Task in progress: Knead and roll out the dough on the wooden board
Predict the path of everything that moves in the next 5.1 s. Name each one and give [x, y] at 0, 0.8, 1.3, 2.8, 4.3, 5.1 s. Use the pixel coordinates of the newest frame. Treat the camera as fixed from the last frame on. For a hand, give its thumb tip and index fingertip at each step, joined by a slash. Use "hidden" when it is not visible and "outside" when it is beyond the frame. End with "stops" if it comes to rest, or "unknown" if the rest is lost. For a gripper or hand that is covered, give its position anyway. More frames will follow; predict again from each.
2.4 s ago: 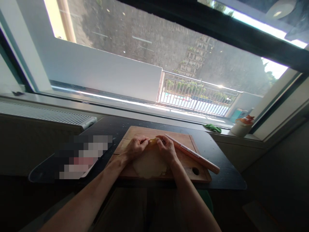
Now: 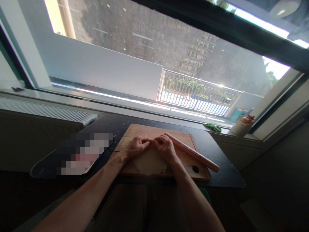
flat round dough: [151, 159] [153, 153] [154, 156] [153, 156] [153, 155] [152, 153]
wooden rolling pin: [192, 152] [189, 148] [192, 147] [174, 151] [188, 144] [186, 142]
left hand: [152, 143]/[156, 142] [154, 132]/[152, 135] [164, 141]/[162, 144] [166, 136]/[167, 133] [166, 137]/[165, 140] [168, 138]/[167, 144]
right hand: [154, 141]/[153, 142] [181, 137]/[179, 137] [188, 148]/[186, 143] [171, 157]/[169, 149] [187, 146]/[183, 141] [171, 144]/[169, 146]

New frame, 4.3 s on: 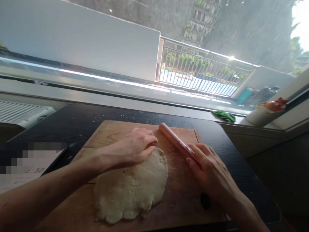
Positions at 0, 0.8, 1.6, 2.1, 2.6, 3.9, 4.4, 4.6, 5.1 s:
wooden rolling pin: [194, 157] [192, 157] [192, 157] [192, 157] [194, 156] [183, 155] [130, 147] [133, 145] [133, 142]
left hand: [156, 146]/[156, 149] [160, 149]/[158, 156] [159, 159]/[160, 162] [160, 161]/[160, 164] [163, 154]/[164, 154] [132, 164]/[139, 146] [115, 141]/[115, 143] [120, 135]/[120, 131] [123, 132]/[125, 126]
right hand: [192, 158]/[187, 149] [164, 161]/[162, 163] [164, 159]/[165, 159] [165, 159]/[163, 161] [187, 155]/[182, 148] [186, 163]/[184, 157] [141, 141]/[145, 141] [144, 124]/[147, 122] [140, 129]/[144, 123]

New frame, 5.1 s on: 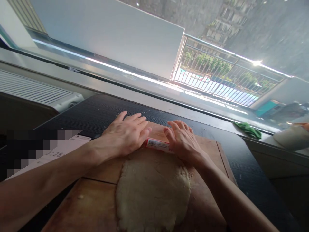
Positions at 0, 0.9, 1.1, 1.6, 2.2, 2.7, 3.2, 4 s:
wooden rolling pin: [155, 144] [157, 140] [156, 149] [155, 150] [155, 148] [151, 149] [146, 146] [148, 150]
left hand: [148, 133]/[148, 125] [150, 126]/[151, 120] [147, 138]/[152, 130] [147, 138]/[151, 129] [145, 143]/[150, 133] [136, 148]/[137, 132] [133, 156]/[137, 138] [133, 162]/[141, 141]
right hand: [166, 133]/[168, 126] [167, 121]/[169, 117] [164, 134]/[165, 127] [163, 135]/[165, 128] [161, 136]/[162, 129] [159, 134]/[160, 127] [149, 126]/[154, 117] [150, 127]/[152, 120]

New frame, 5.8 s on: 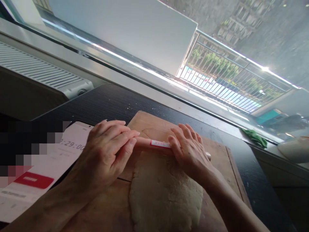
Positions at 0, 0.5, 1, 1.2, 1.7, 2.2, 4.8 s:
wooden rolling pin: [155, 144] [154, 142] [155, 143] [154, 138] [154, 138] [160, 151] [167, 146]
left hand: [132, 143]/[140, 134] [132, 143]/[140, 132] [134, 146]/[141, 131] [132, 144]/[137, 128] [131, 144]/[137, 130] [135, 149]/[143, 136] unknown
right hand: [171, 135]/[171, 127] [171, 129]/[171, 123] [174, 130]/[170, 125] [172, 120]/[172, 115] [177, 119]/[175, 115] [198, 140]/[192, 129] [196, 145]/[193, 133]

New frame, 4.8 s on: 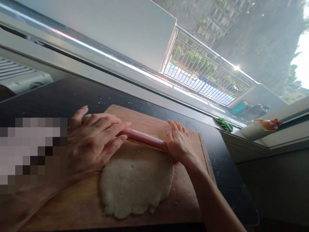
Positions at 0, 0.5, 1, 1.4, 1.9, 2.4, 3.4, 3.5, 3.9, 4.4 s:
flat round dough: [137, 179] [137, 179] [137, 179] [137, 179] [142, 178] [149, 170] [149, 170] [149, 170] [149, 169] [137, 176]
wooden rolling pin: [142, 139] [142, 141] [144, 133] [163, 137] [187, 144] [185, 142] [185, 142] [185, 142] [186, 142] [169, 144]
right hand: [169, 134]/[168, 124] [166, 138]/[164, 130] [169, 129]/[164, 126] [179, 154]/[177, 153] [191, 152]/[189, 147] [191, 152]/[188, 143] [191, 152]/[189, 143] [191, 152]/[189, 143] [191, 152]/[189, 142] [182, 158]/[181, 153]

